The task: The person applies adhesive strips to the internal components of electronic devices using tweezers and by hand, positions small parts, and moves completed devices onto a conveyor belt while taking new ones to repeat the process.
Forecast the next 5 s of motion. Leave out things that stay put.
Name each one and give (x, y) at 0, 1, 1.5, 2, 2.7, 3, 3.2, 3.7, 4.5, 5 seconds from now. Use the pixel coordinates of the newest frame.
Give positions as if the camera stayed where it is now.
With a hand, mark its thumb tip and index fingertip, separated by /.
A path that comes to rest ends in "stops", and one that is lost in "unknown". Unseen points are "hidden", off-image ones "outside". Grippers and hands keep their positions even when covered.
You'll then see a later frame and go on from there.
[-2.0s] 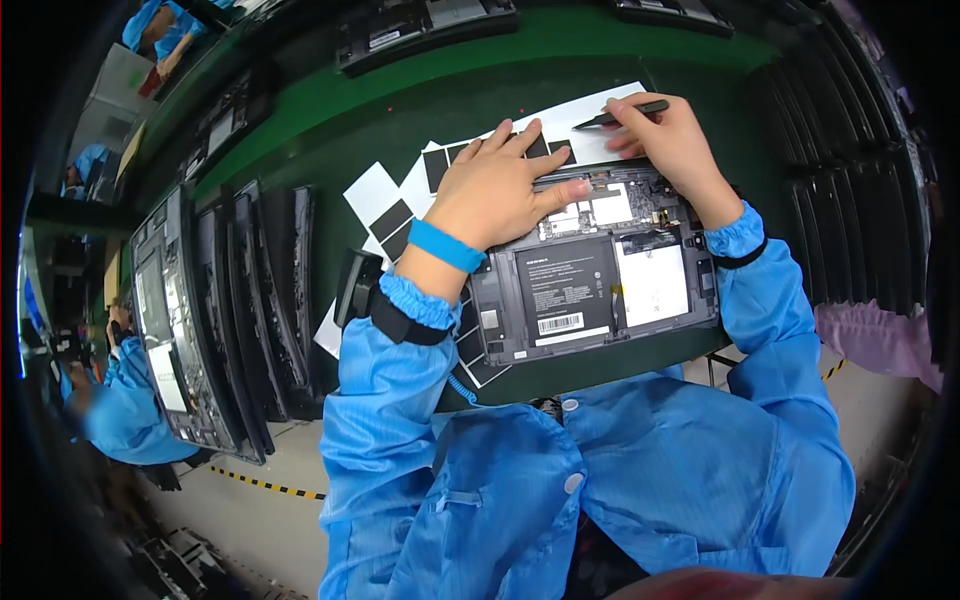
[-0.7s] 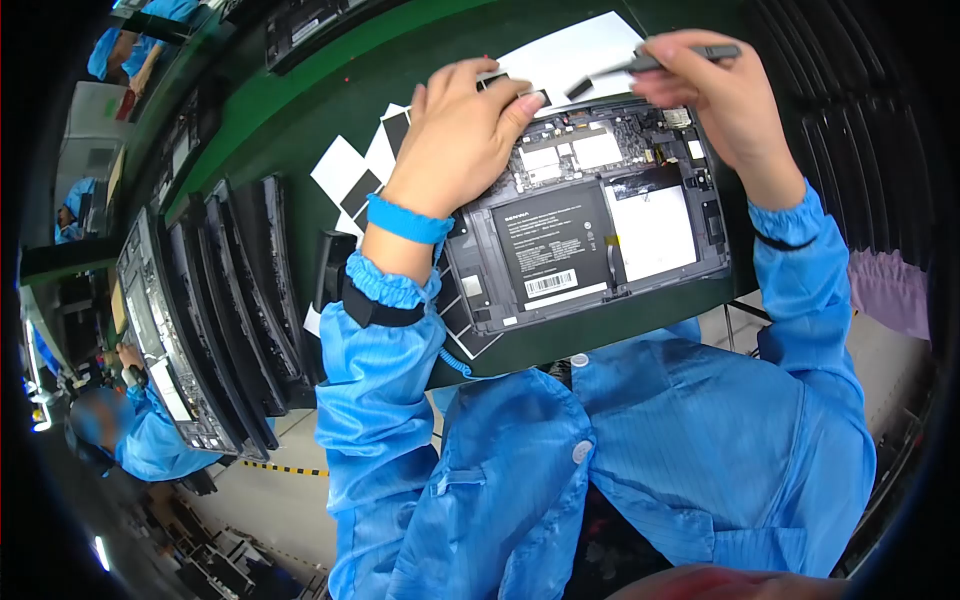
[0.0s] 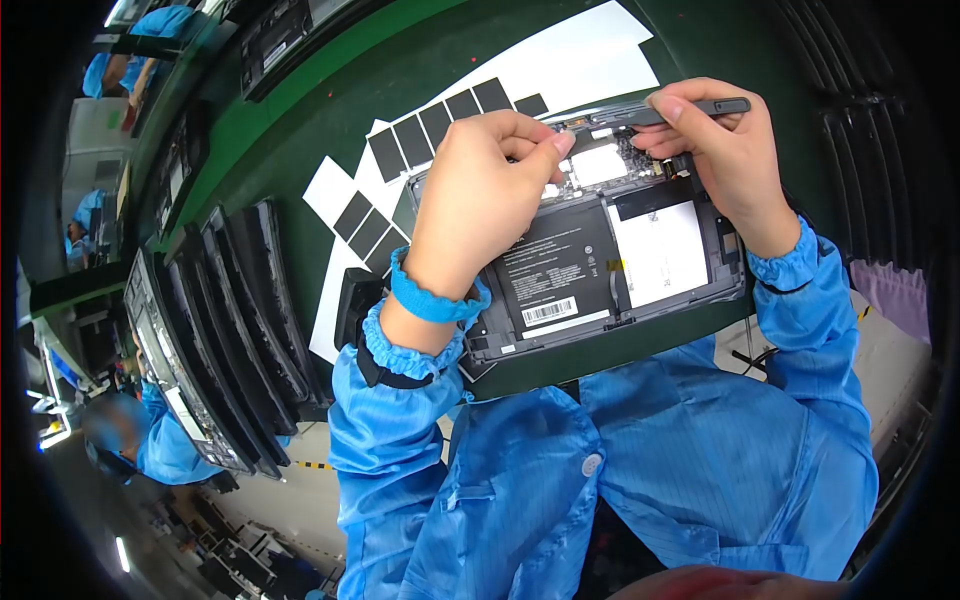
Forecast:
black tweezers: (667, 112) (665, 118) (665, 118) (680, 97) (362, 162) (359, 159) (364, 156) (359, 153) (572, 142) (573, 133)
small black adhesive strip: hidden hidden hidden hidden hidden (344, 218) (344, 218) (344, 231) (494, 175) (495, 172)
left hand: (566, 141)/(551, 153) (572, 134)/(542, 151) (572, 130)/(537, 153) (487, 210)/(466, 218) (395, 241)/(345, 212) (396, 239)/(344, 211) (397, 240)/(346, 211) (399, 239)/(346, 209) (496, 274)/(501, 253) (540, 282)/(518, 223)
right hand: (662, 103)/(646, 98) (647, 110)/(637, 106) (646, 109)/(635, 106) (681, 78)/(656, 79) (339, 174)/(361, 162) (337, 167)/(357, 160) (343, 169)/(359, 159) (328, 178)/(332, 168) (552, 138)/(541, 134) (557, 129)/(546, 125)

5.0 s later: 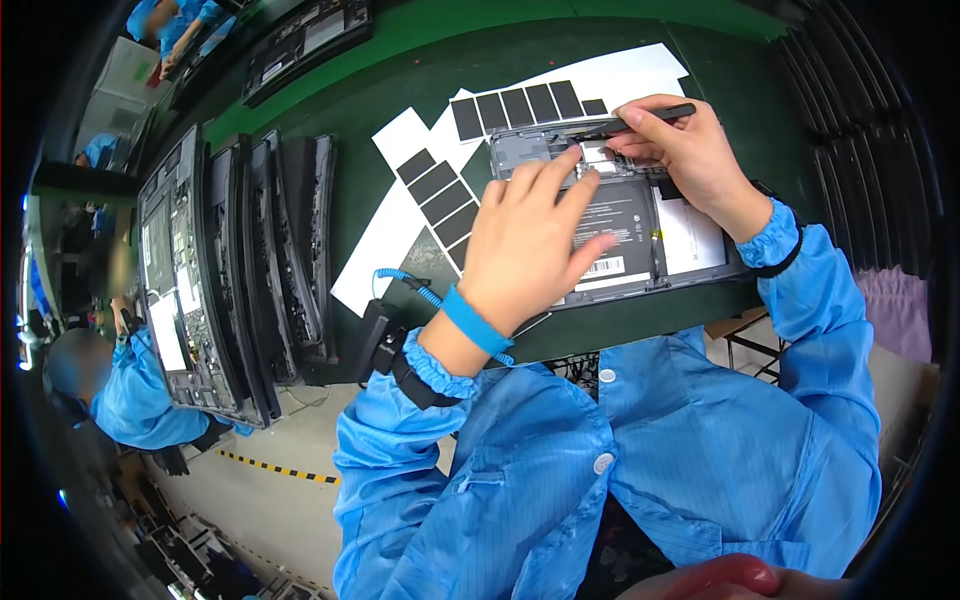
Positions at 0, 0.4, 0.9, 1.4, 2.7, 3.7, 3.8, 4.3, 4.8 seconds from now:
black tweezers: (638, 122) (631, 113) (451, 108) (451, 110) (740, 134) hidden hidden hidden hidden
open tablet chassis with battery: (618, 213) (618, 213) (618, 213) (618, 213) (618, 213) (628, 198) (637, 189) outside outside
small black adhesive strip: (415, 160) (415, 160) (415, 160) (407, 163) (699, 149) hidden hidden hidden hidden
left hand: (600, 233)/(590, 179) (600, 223)/(586, 166) (460, 194)/(409, 160) (460, 193)/(410, 159) (717, 240)/(720, 203) (569, 257)/(541, 219) (581, 247)/(553, 208) outside/(388, 2) outside
right hand: (628, 114)/(615, 114) (613, 102)/(600, 104) (432, 118)/(447, 117) (434, 114)/(437, 111) (734, 124)/(719, 120) (743, 190)/(737, 153) (753, 185)/(752, 140) (766, 32)/(771, 20) outside

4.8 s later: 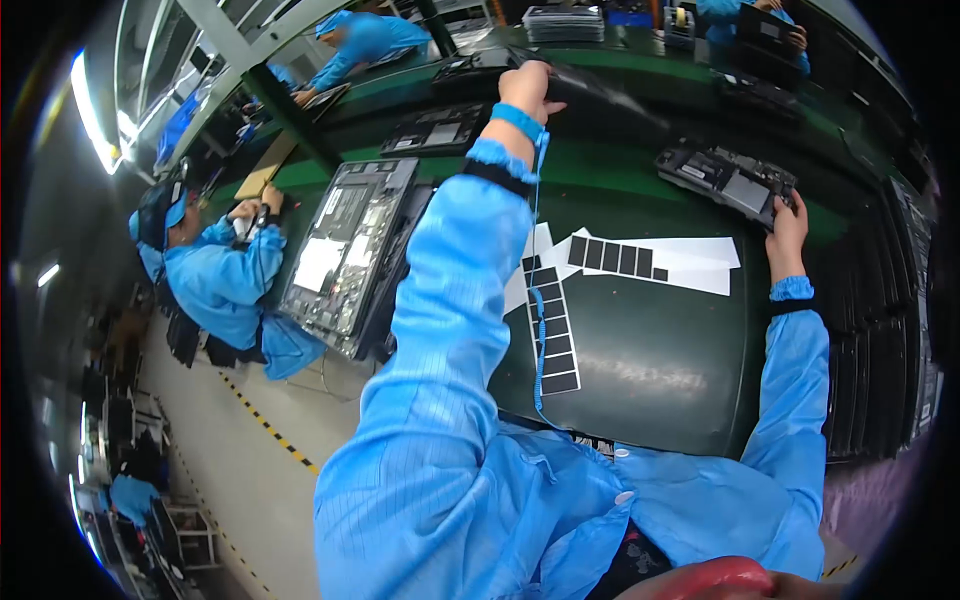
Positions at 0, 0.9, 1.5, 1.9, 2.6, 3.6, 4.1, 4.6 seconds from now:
black tweezers: hidden hidden hidden hidden hidden (706, 259) (706, 259) (728, 255)
open tablet chassis with battery: (727, 180) (602, 154) stops
open tablet chassis with battery: (578, 90) (325, 229) (347, 239) stops
open tablet chassis with battery: (435, 130) (419, 130) (416, 118) (591, 126) (658, 353) stops
small black adhesive strip: (660, 273) (660, 273) (660, 273) (660, 273) (660, 273) (660, 273) (668, 267) (682, 254)
left hand: (547, 62)/(543, 66) (269, 318)/(308, 302) (295, 329)/(323, 337) (342, 398)/(372, 387) (585, 350)/(555, 354) (657, 299)/(663, 273) stops
right hand: (775, 198)/(788, 189) (447, 133)/(471, 120) (447, 87)/(455, 79) (698, 96)/(704, 71) (774, 319)/(765, 322) (698, 255)/(697, 259) (696, 255)/(696, 258) (725, 246)/(720, 245)

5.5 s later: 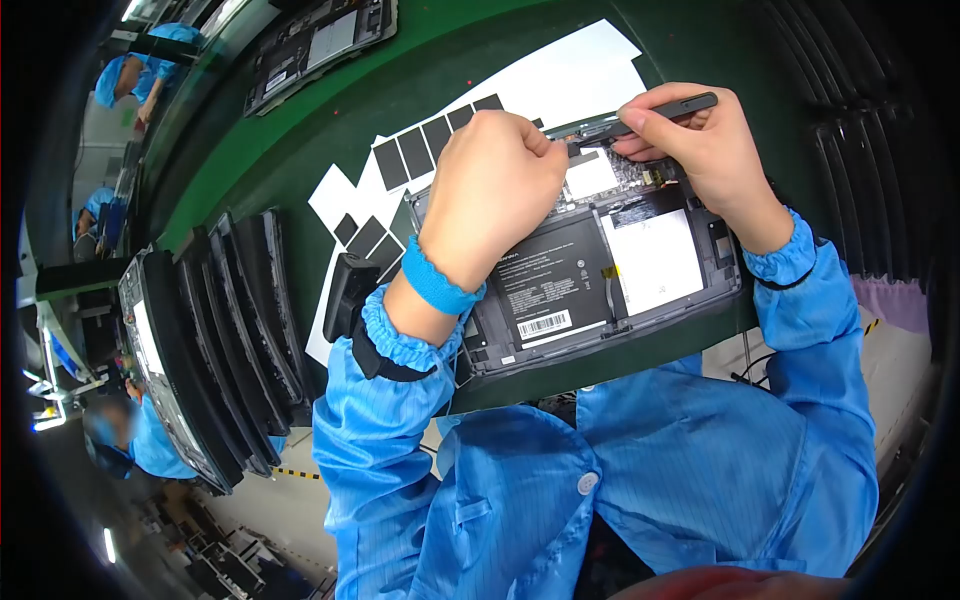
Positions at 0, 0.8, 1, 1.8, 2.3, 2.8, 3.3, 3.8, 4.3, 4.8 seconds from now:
black tweezers: (648, 120) (651, 120) (649, 120) (653, 104) (360, 181) (348, 186) (568, 139) (560, 166) (566, 161) (527, 163)
small black adhesive strip: hidden hidden hidden (343, 227) (343, 227) (340, 231) (486, 177) (494, 202) (489, 189) hidden
left hand: (559, 147)/(534, 161) (569, 151)/(536, 163) (568, 149)/(535, 163) (574, 148)/(534, 189) (371, 269)/(332, 251) (391, 267)/(337, 232) (406, 268)/(388, 252) (503, 289)/(489, 265) (532, 292)/(506, 235) (509, 296)/(465, 237)
right hand: (631, 115)/(619, 110) (629, 117)/(620, 115) (629, 118)/(619, 116) (644, 87)/(628, 89) (337, 195)/(355, 188) (335, 196)/(346, 186) (547, 130)/(541, 121) (540, 166)/(532, 157) (543, 158)/(538, 153) (496, 158)/(495, 152)

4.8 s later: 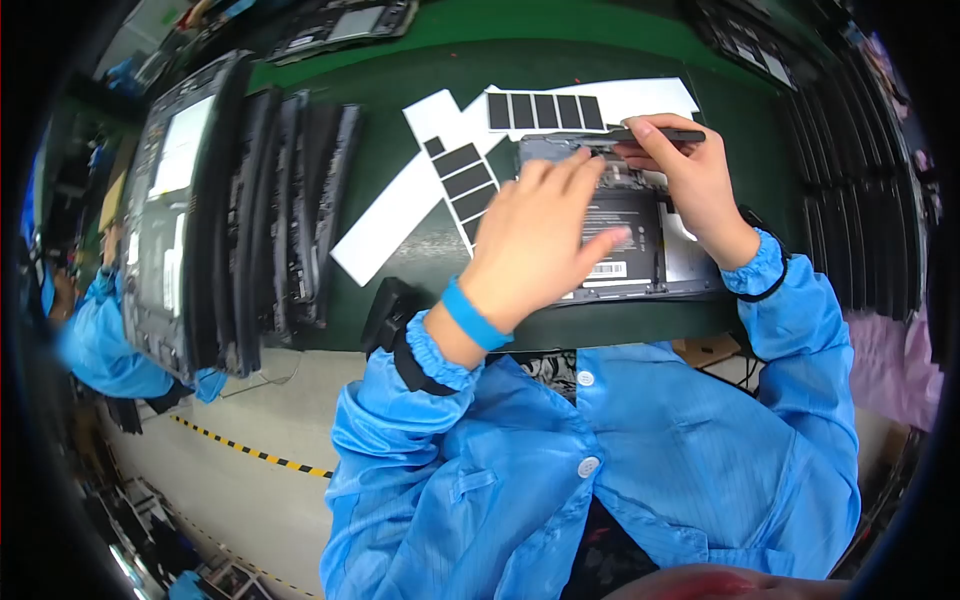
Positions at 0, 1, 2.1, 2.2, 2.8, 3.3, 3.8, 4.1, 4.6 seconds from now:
black tweezers: (645, 136) (469, 112) (739, 167) (739, 165) (734, 165) hidden hidden hidden hidden
open tablet chassis with battery: (627, 220) (627, 220) (627, 220) (627, 220) (627, 220) (627, 220) (642, 92) outside outside
open tablet chassis with battery: (746, 42) (746, 42) (746, 42) (746, 42) (746, 42) (746, 42) (746, 42) (746, 42) (706, 1)
small black adhesive strip: (435, 147) (430, 144) (700, 176) (700, 175) (691, 165) hidden hidden hidden hidden
left hand: (608, 223)/(590, 168) (475, 179)/(424, 146) (697, 251)/(700, 217) (698, 249)/(701, 217) (694, 253)/(705, 201) (615, 239)/(600, 178) (508, 253)/(458, 157) (512, 257)/(480, 208) (515, 261)/(491, 211)
right hand: (631, 123)/(619, 124) (455, 114)/(459, 109) (740, 158)/(725, 154) (738, 156)/(724, 153) (734, 154)/(721, 153) (764, 181)/(748, 169) (773, 127)/(770, 90) outside (612, 9)/outside

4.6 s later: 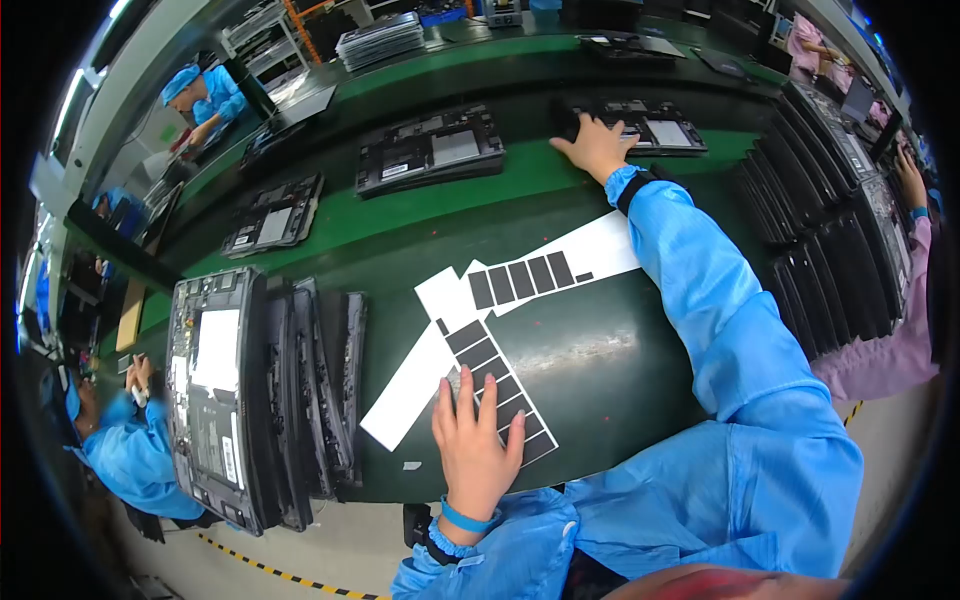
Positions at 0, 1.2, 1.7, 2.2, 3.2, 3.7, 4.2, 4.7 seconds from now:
black tweezers: hidden (694, 304) hidden hidden (631, 249) (628, 252) (671, 281) (672, 283)
open tablet chassis with battery: (642, 129) (675, 257) (668, 322) (620, 375) stops
small black adhesive strip: (583, 276) (583, 276) (583, 276) (583, 276) (583, 276) (578, 276) (618, 299) (610, 310)
left hand: (516, 418)/(490, 381) (575, 441)/(553, 396) (632, 356)/(627, 331) (547, 381)/(528, 395) (580, 315)/(559, 278) (581, 313)/(558, 278) (600, 306)/(584, 310) (617, 310)/(606, 316)
right hand: (566, 143)/(585, 115) (703, 347)/(687, 330) (734, 266)/(734, 237) (706, 341)/(705, 301) (618, 246)/(616, 247) (614, 251)/(609, 247) (669, 275)/(655, 270) (671, 286)/(655, 277)

